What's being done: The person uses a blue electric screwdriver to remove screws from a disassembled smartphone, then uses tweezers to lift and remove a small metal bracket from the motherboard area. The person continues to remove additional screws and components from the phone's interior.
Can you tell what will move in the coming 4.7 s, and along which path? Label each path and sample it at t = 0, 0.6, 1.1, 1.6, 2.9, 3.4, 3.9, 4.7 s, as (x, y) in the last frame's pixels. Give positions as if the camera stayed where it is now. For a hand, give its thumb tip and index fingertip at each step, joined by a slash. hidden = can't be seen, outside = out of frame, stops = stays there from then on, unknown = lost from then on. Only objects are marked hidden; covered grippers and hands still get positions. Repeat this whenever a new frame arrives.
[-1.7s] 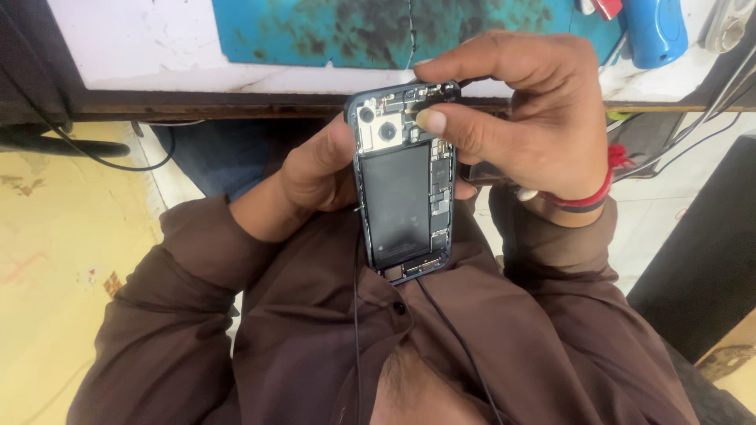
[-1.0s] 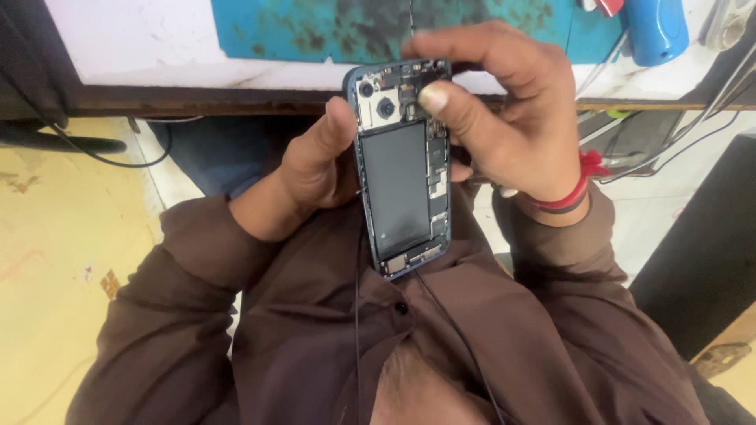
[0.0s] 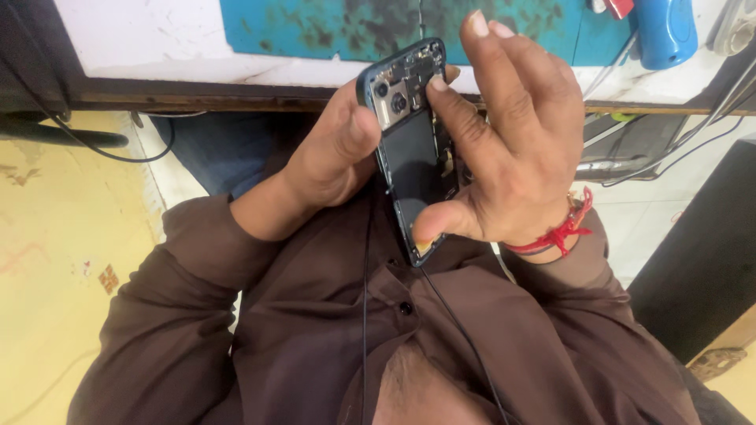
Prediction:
opened blue smartphone: (411, 150) (400, 132) (384, 141) (398, 133) (375, 149) (372, 145) stops
left hand: (355, 122)/(433, 75) (345, 121)/(416, 47) (307, 116)/(423, 53) (340, 139)/(411, 59) (288, 112)/(413, 72) (291, 130)/(409, 69) (293, 135)/(409, 55) (308, 153)/(410, 62)
right hand: (406, 238)/(442, 81) (382, 210)/(428, 77) (415, 189)/(452, 65) (375, 218)/(436, 54) (430, 61)/(416, 57) (451, 73)/(439, 38) (386, 152)/(428, 80) (391, 139)/(416, 73)

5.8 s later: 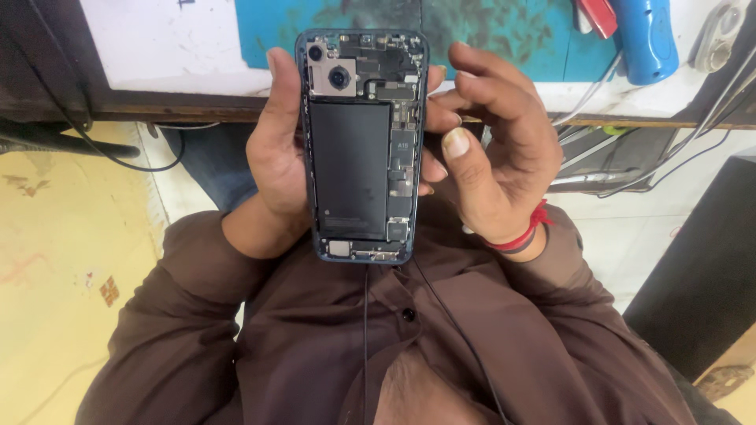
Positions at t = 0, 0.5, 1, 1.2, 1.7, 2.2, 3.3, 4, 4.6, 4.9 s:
opened blue smartphone: (363, 146) (362, 155) (363, 139) (370, 143) (381, 151) (398, 137) (398, 130) (402, 137) (127, 56) (79, 71)
left hand: (260, 50)/(425, 83) (262, 53)/(425, 83) (262, 50)/(416, 67) (267, 49)/(425, 69) (283, 50)/(436, 67) (320, 61)/(427, 79) (329, 70)/(426, 91) (334, 75)/(419, 85) outside outside
right hand: (460, 134)/(469, 82) (476, 143)/(489, 125) outside outside/(500, 414) (526, 273)/(578, 245) (450, 94)/(446, 48) (455, 81)/(452, 50) (452, 79)/(452, 64) (514, 46)/(542, 2) (467, 52)/outside

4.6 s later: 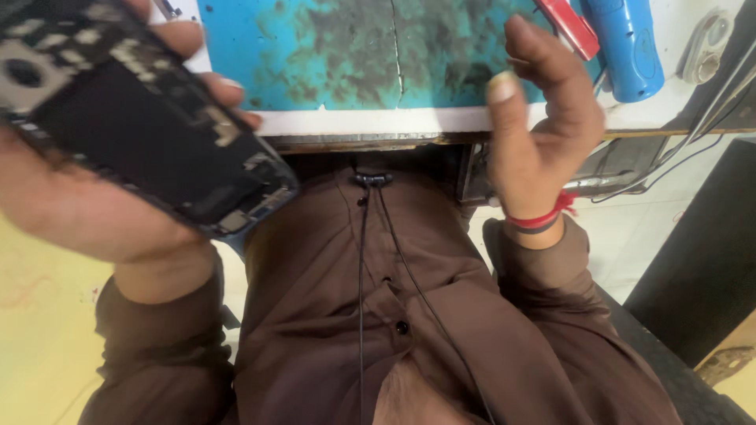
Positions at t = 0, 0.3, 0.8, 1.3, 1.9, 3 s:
opened blue smartphone: (130, 118) (86, 131) (39, 131) (81, 167) (107, 145) (400, 51)
left hand: outside/(127, 49) outside/(57, 51) outside outside/(43, 80) outside/(67, 55) (313, 94)/(331, 33)
right hand: (498, 79)/(522, 38) (453, 83)/(497, 32) (463, 117)/(512, 73) (403, 152)/(479, 52) (296, 175)/(302, 60) (399, 138)/(470, 65)

